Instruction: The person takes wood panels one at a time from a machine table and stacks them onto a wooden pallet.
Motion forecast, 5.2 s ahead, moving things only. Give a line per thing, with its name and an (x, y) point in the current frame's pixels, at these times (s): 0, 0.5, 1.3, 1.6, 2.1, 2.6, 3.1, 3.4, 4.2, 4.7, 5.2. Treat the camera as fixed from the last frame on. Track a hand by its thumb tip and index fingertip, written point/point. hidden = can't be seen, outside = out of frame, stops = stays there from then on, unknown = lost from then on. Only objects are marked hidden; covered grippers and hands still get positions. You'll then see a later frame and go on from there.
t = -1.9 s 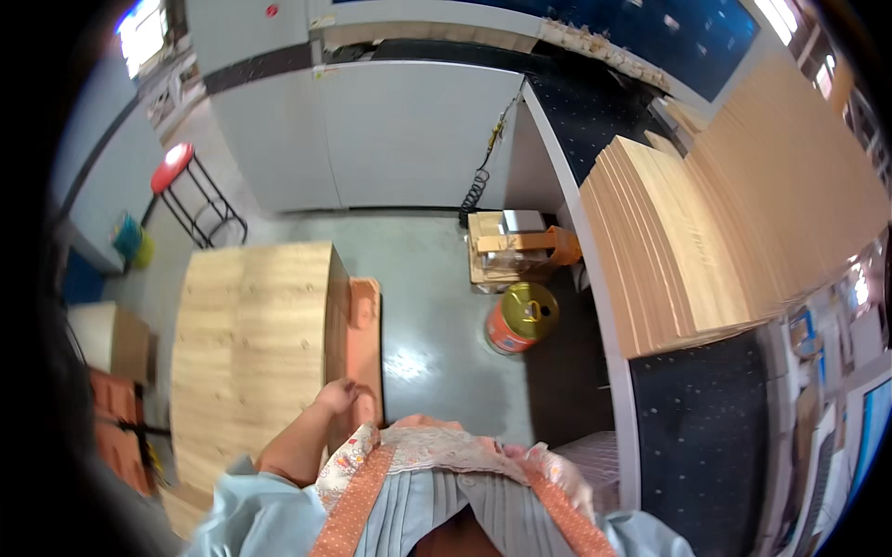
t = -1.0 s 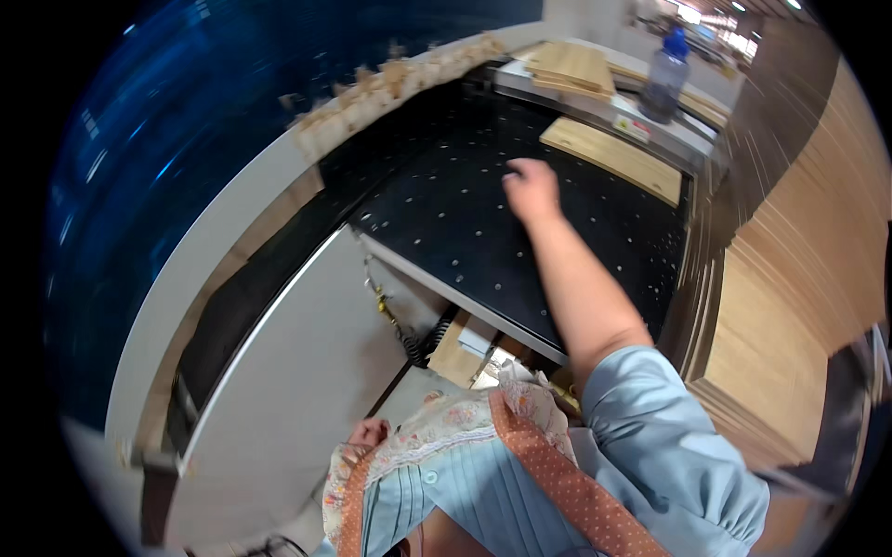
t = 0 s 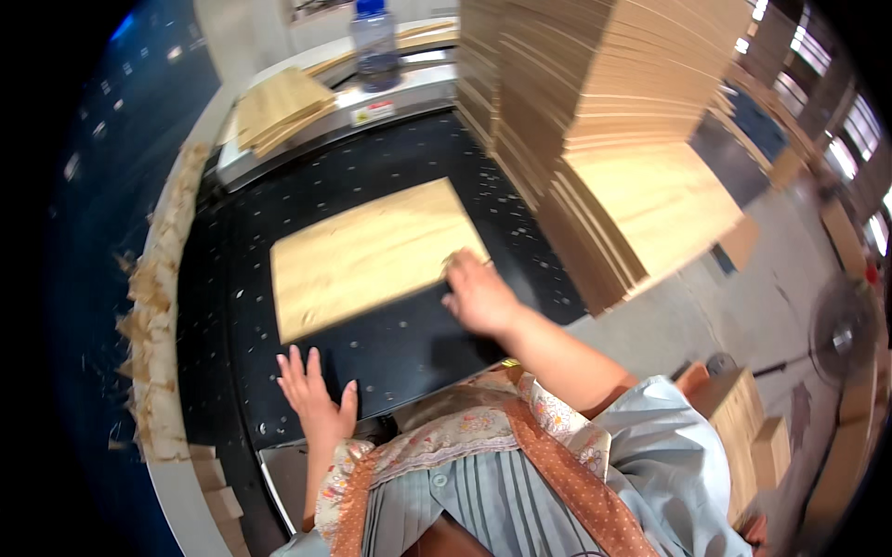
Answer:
light oak wood panel: (374, 256) (398, 327) (392, 331) stops
light oak wood panel: (658, 209) (665, 195) (683, 239) (686, 192) (319, 247) (305, 222) (282, 183) (240, 124) (320, 189) (320, 199) (266, 200)
left hand: (350, 387)/(315, 352) (393, 402)/(348, 345) (352, 373)/(330, 324) (393, 342)/(368, 269) (396, 288)/(392, 259) (347, 291)/(336, 253) (318, 255)/(301, 220) (243, 186)/(235, 165) (291, 178)/(303, 146) (337, 241)/(341, 215) (303, 210)/(278, 199)
right hand: (448, 300)/(450, 264) (630, 264)/(661, 232) (700, 302)/(700, 276) (665, 330)/(677, 282) (457, 310)/(426, 286) (562, 334)/(552, 322) (543, 313)/(539, 299) (542, 310)/(542, 297) (543, 316)/(542, 304) (546, 318)/(543, 305) (554, 319)/(553, 306)

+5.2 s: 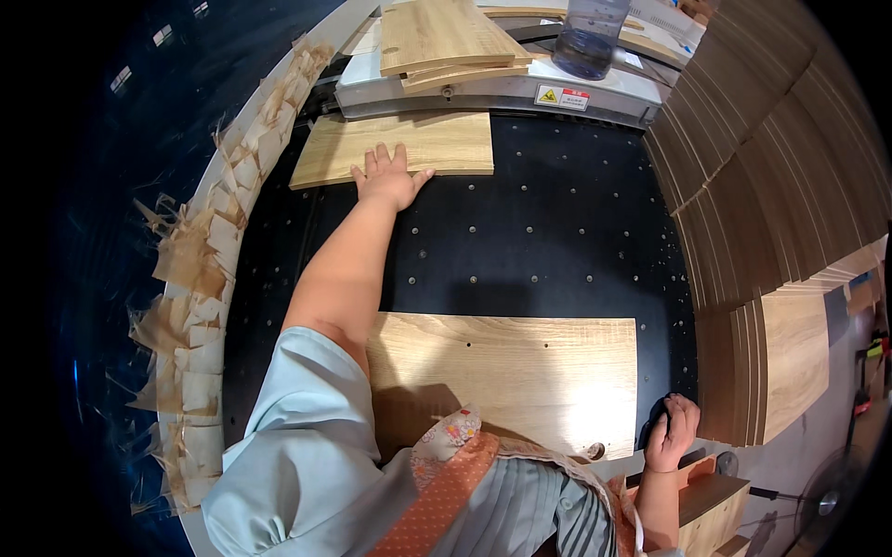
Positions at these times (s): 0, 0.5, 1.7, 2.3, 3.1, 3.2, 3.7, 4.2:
light oak wood panel: (394, 148) (405, 145) (398, 144) (401, 145) (587, 278) (587, 278) hidden hidden
left hand: (433, 172)/(402, 145) (430, 169)/(408, 138) (458, 172)/(423, 140) (438, 170)/(409, 138) (532, 410)/(552, 338) (534, 440)/(549, 363) (550, 439)/(556, 384) (552, 439)/(557, 386)
right hand: (664, 416)/(668, 402) (653, 410)/(661, 394) (666, 415)/(670, 398) (652, 416)/(661, 401) (628, 405)/(639, 394) (634, 420)/(641, 404) (743, 420)/(771, 396) (759, 447)/(783, 433)

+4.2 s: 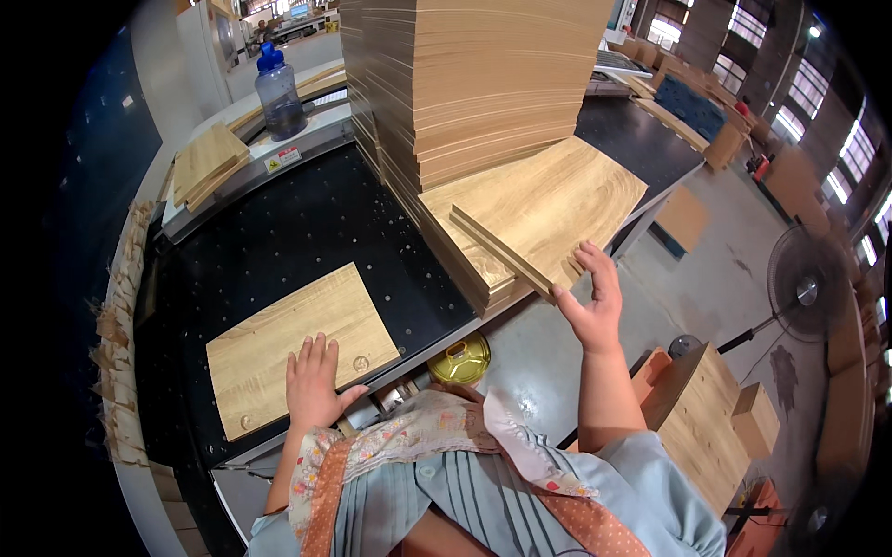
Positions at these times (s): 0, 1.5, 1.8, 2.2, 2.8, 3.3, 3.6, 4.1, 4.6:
light oak wood panel: (555, 206) (560, 222) (545, 199) (505, 191) (475, 184) (272, 320) (253, 329) (258, 331) (264, 323)
light oak wood panel: (499, 252) hidden hidden hidden (539, 205) stops
right hand: (558, 287)/(576, 257) (599, 284)/(599, 247) (550, 295)/(552, 256) (483, 315)/(481, 278) (458, 311)/(456, 283) (315, 390)/(271, 365) (307, 406)/(257, 385) (322, 401)/(274, 387) (342, 392)/(291, 380)

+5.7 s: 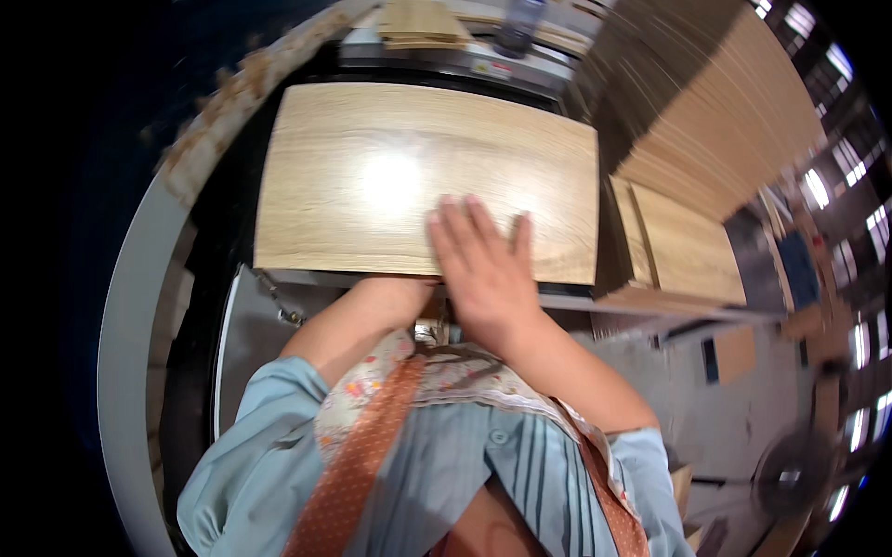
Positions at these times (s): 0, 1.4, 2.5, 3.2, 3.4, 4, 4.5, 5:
light oak wood panel: (429, 181) (505, 109) (423, 190) (449, 191) (457, 191) (453, 145) (437, 148) (433, 151)
right hand: (461, 271)/(438, 217) (511, 191)/(529, 151) (458, 222)/(446, 211) (526, 268)/(532, 255) (516, 268)/(521, 257) (520, 269)/(524, 260) stops

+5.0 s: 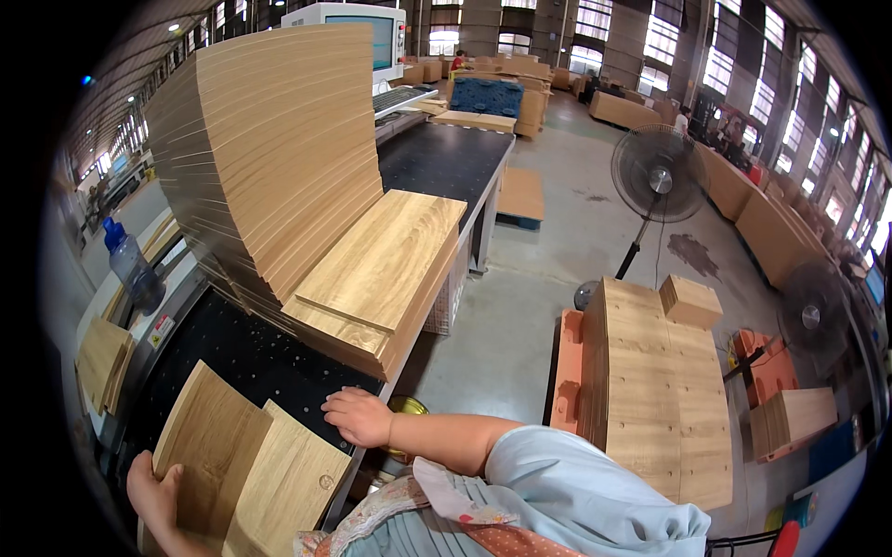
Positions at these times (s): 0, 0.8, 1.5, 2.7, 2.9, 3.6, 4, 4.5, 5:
light oak wood panel: hidden hidden (184, 360) (184, 360) (187, 364) (221, 399) (270, 503) (294, 496) (294, 496)
light oak wood panel: (209, 457) (205, 455) (205, 451) (178, 486) (177, 482) (150, 468) (157, 451) (163, 457) (146, 453)
left hand: (172, 474)/(151, 472) (171, 473)/(151, 473) (176, 473)/(154, 474) (216, 512)/(192, 511) (215, 511)/(194, 509) (156, 482)/(141, 479) (164, 458)/(156, 457) (192, 474)/(177, 454) (184, 448)/(167, 432)
right hand: (342, 427)/(332, 419) (343, 428)/(332, 419) (345, 427)/(333, 418) (233, 349)/(223, 331) (231, 349)/(223, 337) (259, 380)/(257, 372) (331, 460)/(325, 457) (348, 409)/(343, 403) (355, 409)/(349, 405)

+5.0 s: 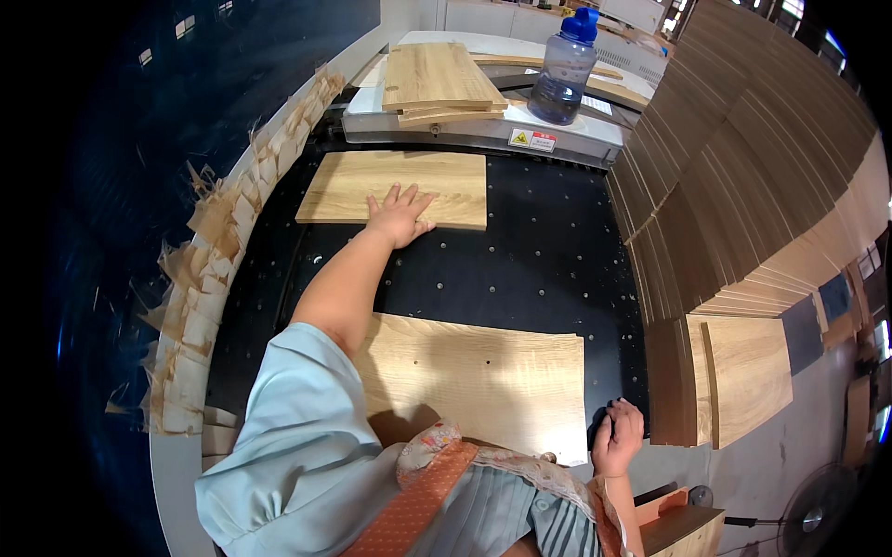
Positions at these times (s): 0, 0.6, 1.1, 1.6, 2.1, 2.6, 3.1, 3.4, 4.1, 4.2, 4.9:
light oak wood panel: (471, 387) (471, 387) (471, 387) (471, 387) (482, 369) (453, 348) (431, 349) stops
light oak wood panel: (394, 188) (384, 172) (390, 172) (396, 173) (439, 202) hidden hidden hidden hidden hidden hidden
light oak wood panel: (750, 376) (750, 376) (750, 376) (750, 376) (750, 376) (749, 380) (731, 414) (756, 401) (694, 390) (696, 392) (543, 331)
left hand: (430, 225)/(430, 194) (422, 199)/(416, 171) unknown
right hand: (608, 418)/(610, 410) (614, 421)/(616, 408) (613, 422)/(618, 409) (605, 421)/(612, 410) (595, 433)/(600, 428) (735, 421)/(724, 423) (717, 457)/(723, 427) (697, 477)/(709, 440) (654, 485)/(661, 445) (657, 487)/(664, 444) (674, 466)/(685, 429)

